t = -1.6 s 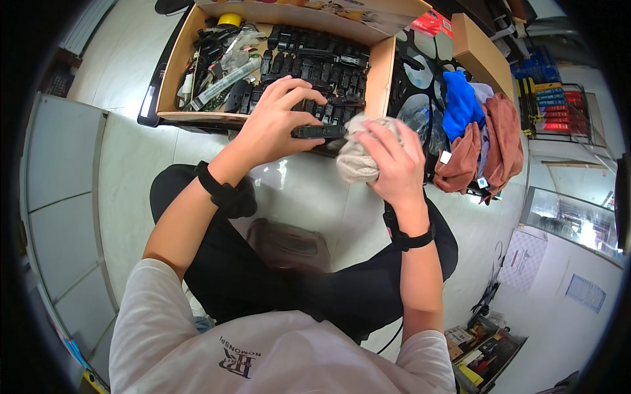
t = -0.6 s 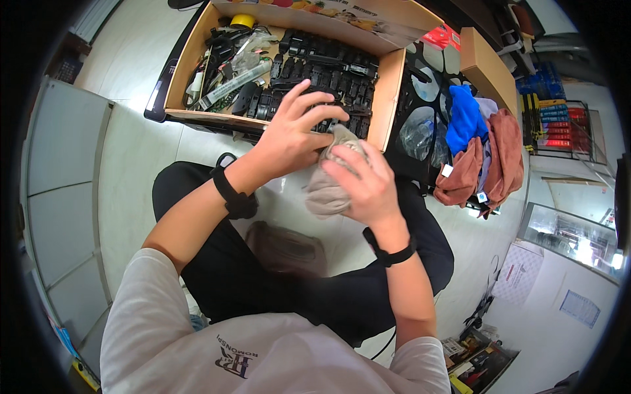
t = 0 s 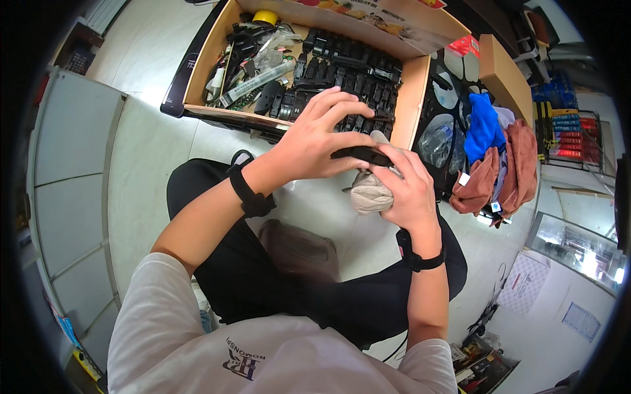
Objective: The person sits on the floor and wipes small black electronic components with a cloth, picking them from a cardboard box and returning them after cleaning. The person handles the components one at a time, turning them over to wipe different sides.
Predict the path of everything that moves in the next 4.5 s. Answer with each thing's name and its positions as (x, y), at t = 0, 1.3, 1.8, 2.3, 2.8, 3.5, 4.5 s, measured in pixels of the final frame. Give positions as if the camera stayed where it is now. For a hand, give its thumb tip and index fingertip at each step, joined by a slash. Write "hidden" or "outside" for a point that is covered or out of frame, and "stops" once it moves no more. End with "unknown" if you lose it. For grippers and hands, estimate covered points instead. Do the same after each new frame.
beige cleaning cloth: (372, 185) (381, 167) (379, 183) (400, 177) (392, 186) (378, 192) (381, 183)
black electronic component: (361, 155) (342, 146) (370, 149) (381, 152) (374, 165) (378, 161) (370, 155)
left hand: (359, 163)/(368, 144) (339, 148)/(347, 138) (354, 157)/(373, 138) (366, 155)/(378, 141) (363, 160)/(377, 152) (360, 163)/(376, 149) (356, 161)/(360, 142)
right hand: (379, 188)/(373, 169) (375, 175)/(374, 148) (386, 191)/(377, 165) (404, 187)/(406, 164) (391, 195)/(397, 171) (390, 197)/(383, 175) (393, 188)/(387, 169)

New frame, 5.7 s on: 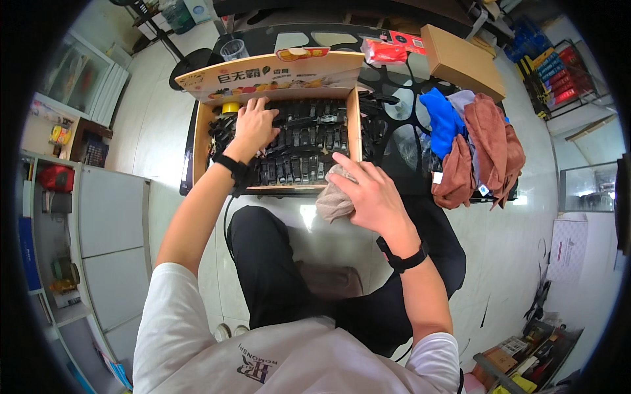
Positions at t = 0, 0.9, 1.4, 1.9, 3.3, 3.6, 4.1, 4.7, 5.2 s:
beige cleaning cloth: (334, 197) (369, 211) (321, 176) (316, 171) (342, 179) (334, 188) (338, 190) (347, 196) (347, 195)
black electronic component: hidden hidden hidden (363, 114) (335, 150) (331, 159) (330, 161) (325, 176) (321, 180)
left hand: (276, 131)/(277, 113) (361, 239)/(378, 175) (317, 200)/(310, 164) (315, 195)/(303, 158) (338, 199)/(334, 165) (333, 210)/(324, 173) (333, 211)/(320, 172) (323, 211)/(311, 190) (310, 191)/(311, 178)
right hand: (354, 204)/(334, 179) (375, 210)/(365, 195) (382, 119)/(397, 94) (357, 134)/(360, 111) (332, 194)/(349, 136) (332, 208)/(318, 178) (338, 205)/(327, 181) (356, 217)/(332, 188) (356, 217)/(335, 191)

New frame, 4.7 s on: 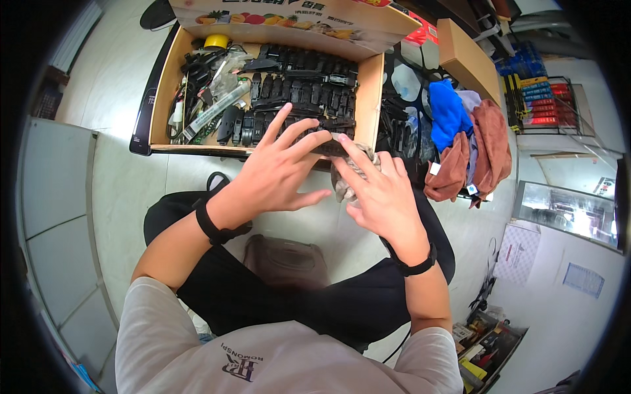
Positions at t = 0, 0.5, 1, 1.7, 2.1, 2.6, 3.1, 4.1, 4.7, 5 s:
beige cleaning cloth: (353, 174) (353, 173) (342, 170) (356, 162) (350, 171) (370, 184) (360, 174) (351, 170) (347, 178) (345, 172)
black electronic component: (330, 146) (326, 151) (306, 152) (322, 161) (315, 163) (317, 158) (318, 155) (311, 144) (314, 153) (320, 158)
left hand: (323, 190)/(311, 160) (309, 162)/(318, 146) (308, 166)/(314, 154) (306, 169)/(321, 158) (301, 169)/(314, 159) (296, 164)/(311, 151) (301, 160)/(307, 146) (285, 156)/(305, 140) (317, 164)/(317, 139) (312, 162)/(321, 143)
right hand: (357, 201)/(338, 163) (358, 201)/(342, 167) (344, 192)/(339, 156) (346, 184)/(346, 170) (340, 198)/(337, 186) (371, 201)/(368, 184) (368, 191)/(351, 162) (359, 188)/(344, 164) (350, 188)/(339, 162) (345, 186)/(339, 156)

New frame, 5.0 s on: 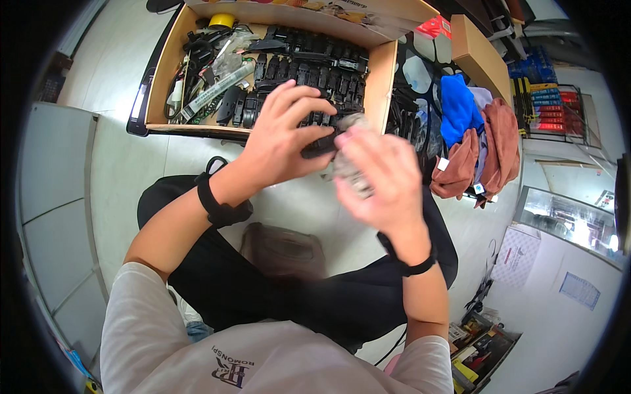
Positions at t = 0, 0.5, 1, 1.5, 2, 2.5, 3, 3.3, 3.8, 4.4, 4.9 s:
beige cleaning cloth: (350, 160) (331, 173) (345, 158) (361, 138) (363, 142) (355, 165) (358, 157) (326, 154) (342, 146) (348, 144) (331, 148)
black electronic component: (323, 144) (308, 153) (309, 152) (309, 145) (310, 138) (319, 142) (312, 133) (299, 138) (308, 136) (316, 139) (303, 141)
left hand: (315, 148)/(326, 128) (310, 155)/(317, 143) (307, 158)/(320, 141) (299, 154)/(311, 136) (298, 147)/(317, 126) (314, 150)/(325, 126) (309, 142)/(307, 126) (301, 139)/(306, 129) (307, 143)/(306, 130) (306, 145)/(308, 132) (304, 145)/(303, 137)
right hand: (350, 175)/(345, 142) (331, 194)/(320, 158) (340, 182)/(340, 155) (353, 157)/(349, 135) (362, 165)/(358, 140) (350, 182)/(337, 160) (363, 181)/(351, 152) (334, 183)/(317, 148) (350, 169)/(338, 137) (351, 172)/(340, 137) (339, 182)/(323, 153)

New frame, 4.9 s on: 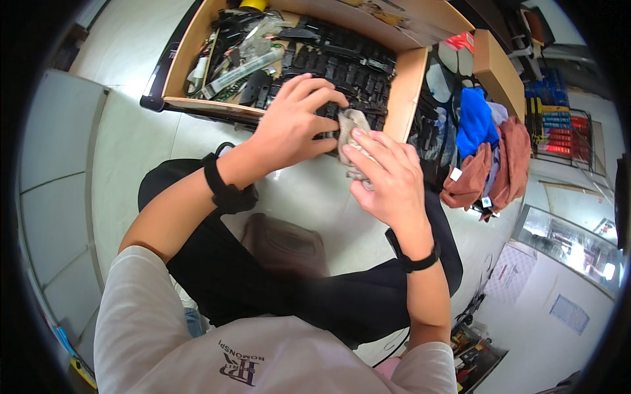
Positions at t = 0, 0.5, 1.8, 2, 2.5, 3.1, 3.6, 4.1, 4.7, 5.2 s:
beige cleaning cloth: (355, 146) (373, 160) (372, 158) (371, 163) (364, 146) (363, 146) (372, 168) (403, 154) (387, 172) (381, 171)
black electronic component: (327, 135) (340, 135) (351, 131) (354, 134) (336, 133) (329, 111) (354, 133) (355, 126) (356, 138) (361, 142)
left hand: (328, 139)/(328, 132) (332, 141)/(335, 128) (341, 137)/(355, 119) (344, 142)/(360, 124) (332, 138)/(336, 128) (334, 123)/(342, 106) (349, 152)/(362, 121) (340, 142)/(356, 117) (338, 145)/(369, 128) (338, 148)/(363, 131)
right hand: (358, 181)/(347, 150) (372, 186)/(361, 156) (369, 181)/(374, 142) (371, 184)/(373, 148) (355, 192)/(354, 166) (362, 190)/(360, 172) (368, 185)/(358, 154) (395, 178)/(394, 148) (383, 193)/(381, 167) (374, 193)/(370, 172)

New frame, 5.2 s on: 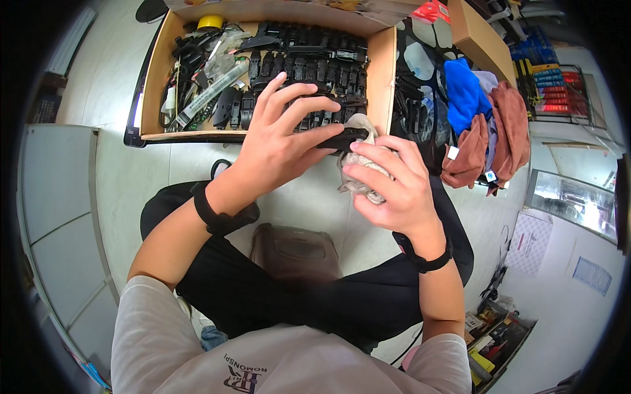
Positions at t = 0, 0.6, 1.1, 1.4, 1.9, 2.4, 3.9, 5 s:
beige cleaning cloth: (366, 165) (349, 152) (348, 155) (361, 140) (358, 157) (355, 145) (370, 143) (350, 149)
black electronic component: (340, 139) (312, 147) (311, 156) (317, 148) (327, 127) (320, 145) (326, 136) (318, 154)
left hand: (319, 150)/(339, 127) (314, 153)/(328, 135) (308, 154)/(325, 141) (309, 155)/(322, 141) (314, 140)/(328, 119) (326, 163)/(332, 131) (309, 139)/(332, 127) (308, 155)/(316, 146)
right hand: (363, 190)/(352, 170) (345, 197)/(335, 170) (346, 182)/(336, 166) (353, 168)/(345, 151) (360, 174)/(351, 153) (356, 174)/(344, 157) (371, 163)/(363, 146) (355, 185)/(348, 164)

